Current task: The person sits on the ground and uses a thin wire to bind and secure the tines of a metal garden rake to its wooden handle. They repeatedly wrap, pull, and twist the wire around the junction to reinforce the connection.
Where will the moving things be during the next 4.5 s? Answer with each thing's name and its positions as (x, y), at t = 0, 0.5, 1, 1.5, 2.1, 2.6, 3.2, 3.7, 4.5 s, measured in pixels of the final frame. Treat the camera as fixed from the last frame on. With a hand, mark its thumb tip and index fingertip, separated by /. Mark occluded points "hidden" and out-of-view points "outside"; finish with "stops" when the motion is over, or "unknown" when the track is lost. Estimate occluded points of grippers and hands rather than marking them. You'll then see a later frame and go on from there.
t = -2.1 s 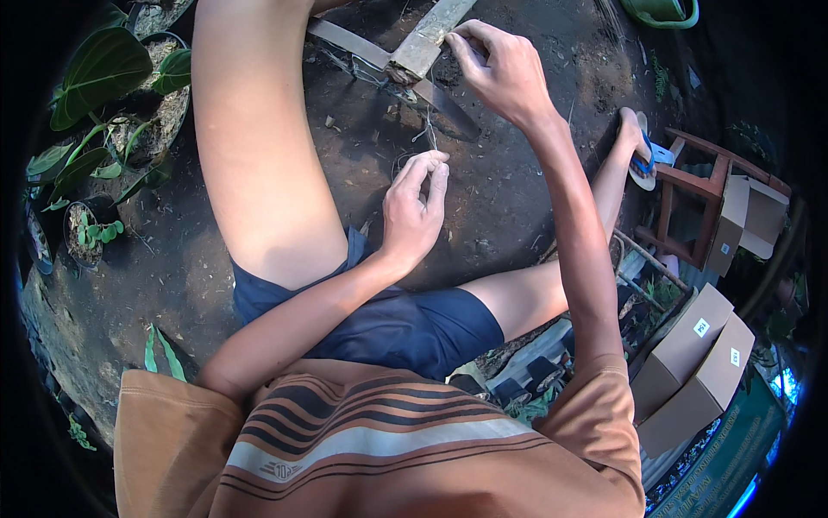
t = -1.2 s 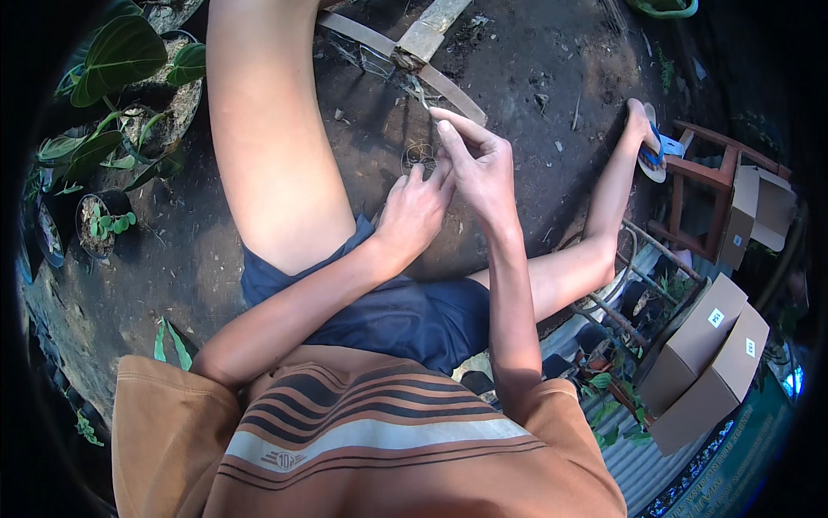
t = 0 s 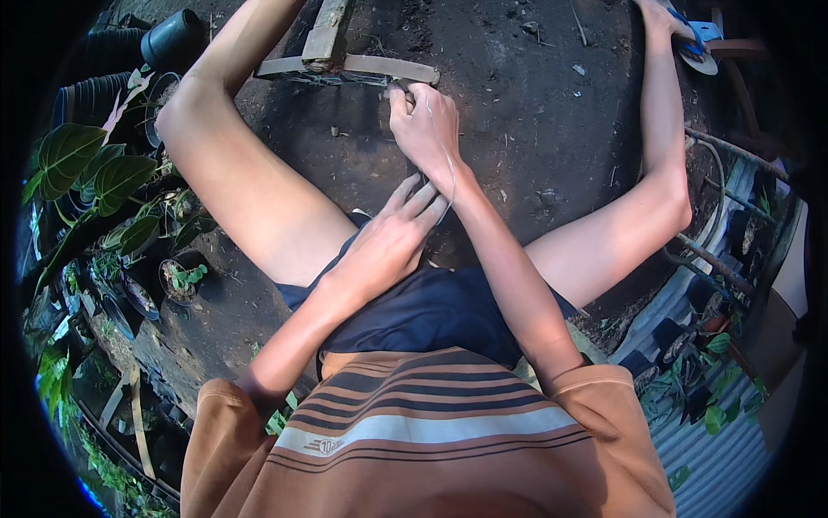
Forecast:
metal rake with wooden handle: (330, 65) (358, 52) (461, 53) (555, 75) (557, 63) (557, 65) (555, 65) (556, 65) (533, 53)
thin silver wire: (448, 162) (399, 161) (488, 173) (534, 175) (515, 174) (510, 173) (494, 172) (513, 153) (484, 123)
left hand: (425, 233)/(442, 204) (382, 90)/(375, 72) (444, 95)/(458, 75) (472, 57)/(469, 24) (498, 72)/(496, 78) (491, 69)/(493, 74) (496, 69)/(494, 74) (492, 68)/(490, 77) (442, 71)/(463, 59)
right hand: (394, 92)/(403, 108) (409, 91)/(409, 84) (465, 88)/(462, 82) (521, 85)/(506, 75) (495, 82)/(492, 76) (496, 80)/(503, 77) (491, 76)/(488, 78) (508, 80)/(498, 76) (483, 76)/(505, 69)

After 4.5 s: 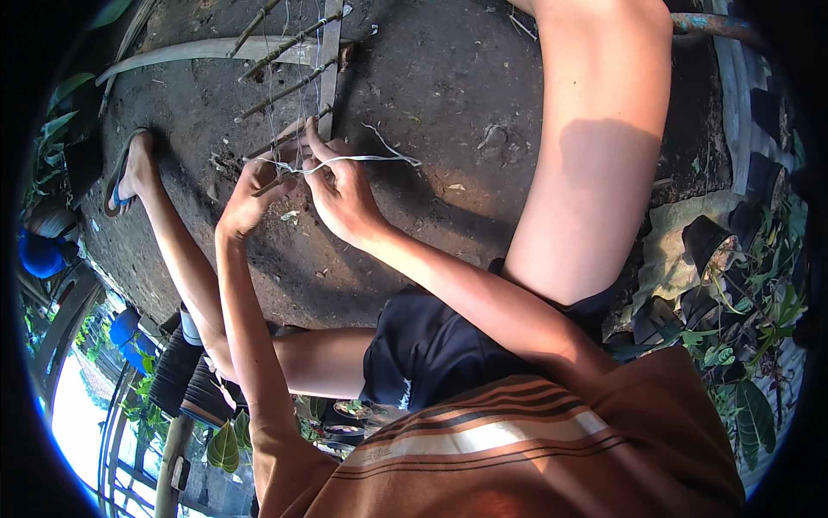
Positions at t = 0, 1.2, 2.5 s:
thin silver wire: (369, 158) (409, 143) (315, 77)
left hand: (296, 183)/(298, 140) (303, 128)/(316, 115) (315, 110)/(323, 106)
right hand: (304, 162)/(310, 120) (327, 124)/(323, 118) (339, 64)/(337, 17)

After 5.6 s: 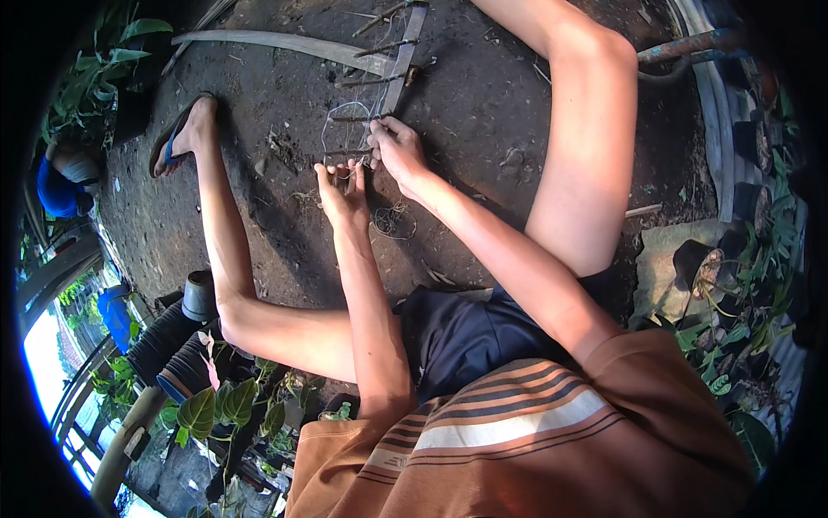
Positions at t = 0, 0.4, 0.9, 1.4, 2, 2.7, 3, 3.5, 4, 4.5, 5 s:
metal rake with wooden handle: (386, 78) (383, 75) (383, 74) (391, 73) (402, 88) (400, 84) (400, 86) (397, 88) (295, 47) (83, 185) (84, 240)
thin silver wire: (331, 114) (331, 101) (365, 180) (356, 116) (304, 155) (369, 86) (351, 91) (360, 91) (329, 116) (167, 122) (126, 191)
left hand: (319, 162)/(336, 168) (328, 127)/(338, 135) (340, 176)/(331, 158) (355, 121)/(359, 117) (294, 194)/(267, 190) (386, 107)/(373, 97) (385, 101)/(368, 104) (381, 106)/(365, 124) (262, 97)/(296, 120) (107, 220)/(147, 202) (123, 266)/(145, 245)
right hand: (372, 123)/(366, 133) (376, 123)/(368, 133) (375, 122)/(371, 130) (376, 122)/(371, 132) (383, 134)/(378, 143) (381, 140)/(390, 120) (384, 139)/(394, 128) (387, 141)/(395, 136) (357, 111)/(370, 102) (133, 175)/(107, 156) (102, 265)/(76, 272)

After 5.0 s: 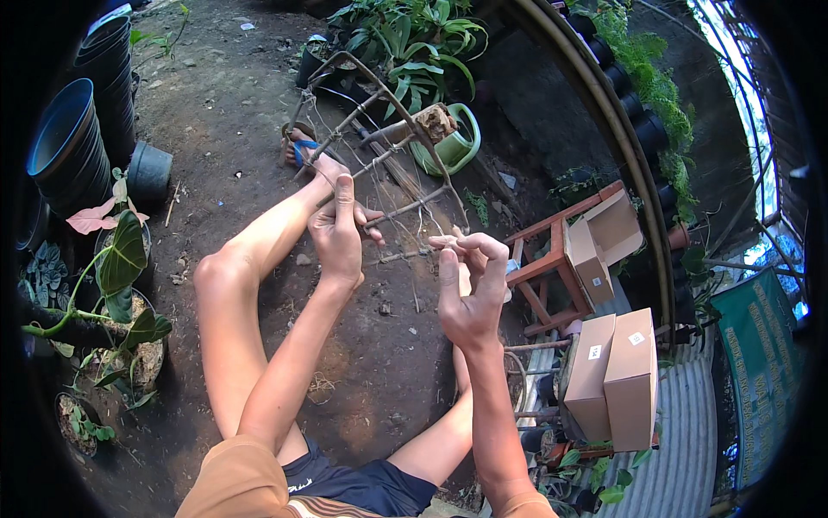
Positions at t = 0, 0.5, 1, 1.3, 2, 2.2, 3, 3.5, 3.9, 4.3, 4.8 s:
metal rake with wooden handle: (395, 149) (376, 151) (397, 174) (398, 178) (403, 191) (397, 183) (422, 201) (405, 181) (419, 189) (412, 188) (435, 211)
thin silver wire: (422, 233) (407, 200) (406, 243) (410, 241) (420, 239) (435, 228) (452, 268) (425, 300) (439, 296) (468, 270) (470, 284)
left hand: (341, 177)/(358, 220) (340, 177)/(356, 223) (369, 192)/(376, 235) (369, 194)/(376, 235) (377, 202)/(380, 240) (364, 196)/(371, 235) (387, 209)/(386, 246) (363, 190)/(367, 231) (385, 197)/(385, 236) (376, 196)/(377, 234) (406, 218)/(402, 254)
right hand: (444, 253)/(465, 238) (436, 190)/(434, 177) (427, 272)/(424, 214) (422, 265)/(415, 213) (435, 257)/(427, 206) (439, 251)/(458, 206) (457, 280)/(452, 279) (481, 312)/(455, 328) (466, 330)/(448, 328) (496, 310)/(478, 309) (495, 307)/(476, 310)

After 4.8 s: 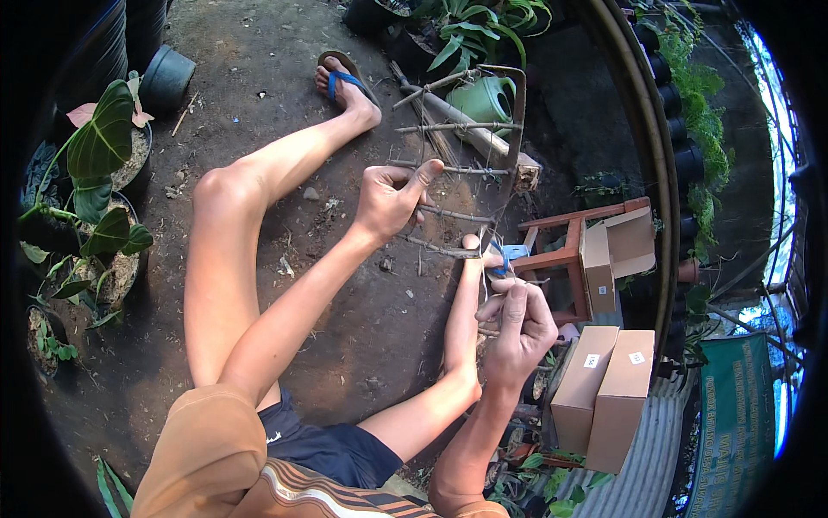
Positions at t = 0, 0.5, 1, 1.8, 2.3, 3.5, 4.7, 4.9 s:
metal rake with wooden handle: (472, 166) (473, 171) (460, 160) (448, 147) (448, 156) (318, 102) (301, 123) (304, 130)
thin silver wire: (498, 253) (493, 249) (504, 272) (449, 244) (439, 254) (353, 184) (339, 168) (339, 173)
left hand: (439, 165)/(425, 205) (436, 173)/(423, 210) (416, 164)/(404, 203) (392, 141)/(381, 188) (388, 153)/(380, 192) (274, 149)/(303, 179) (334, 175)/(336, 171) (331, 181)/(331, 167)
right hand: (519, 286)/(497, 284) (535, 248)/(512, 264) (524, 301)/(498, 298) (473, 264)/(500, 242) (450, 225)/(457, 203) (364, 162)/(363, 140) (348, 174)/(346, 164) (355, 183)/(354, 170)

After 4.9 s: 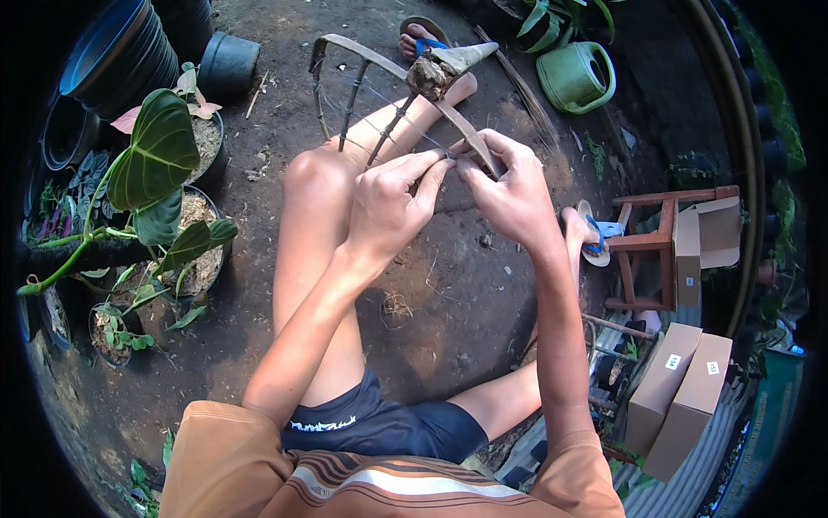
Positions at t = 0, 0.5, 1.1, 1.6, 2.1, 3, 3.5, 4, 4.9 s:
thin silver wire: (448, 155) (441, 160) (442, 158) (442, 164) (442, 162) (440, 166) (441, 169) (443, 173) (446, 179)
left hand: (439, 165)/(439, 149) (438, 173)/(434, 162) (436, 170)/(430, 159) (436, 169)/(432, 155) (434, 174)/(428, 160) (430, 176)/(433, 161) (433, 174)/(437, 155) (432, 183)/(430, 166) (433, 181)/(437, 167)
right hand: (466, 168)/(464, 153) (467, 168)/(469, 155) (458, 169)/(458, 154) (457, 176)/(455, 163) (456, 174)/(451, 157) (455, 175)/(455, 155) (456, 174)/(457, 154) (463, 179)/(477, 146) (454, 202)/(456, 202)

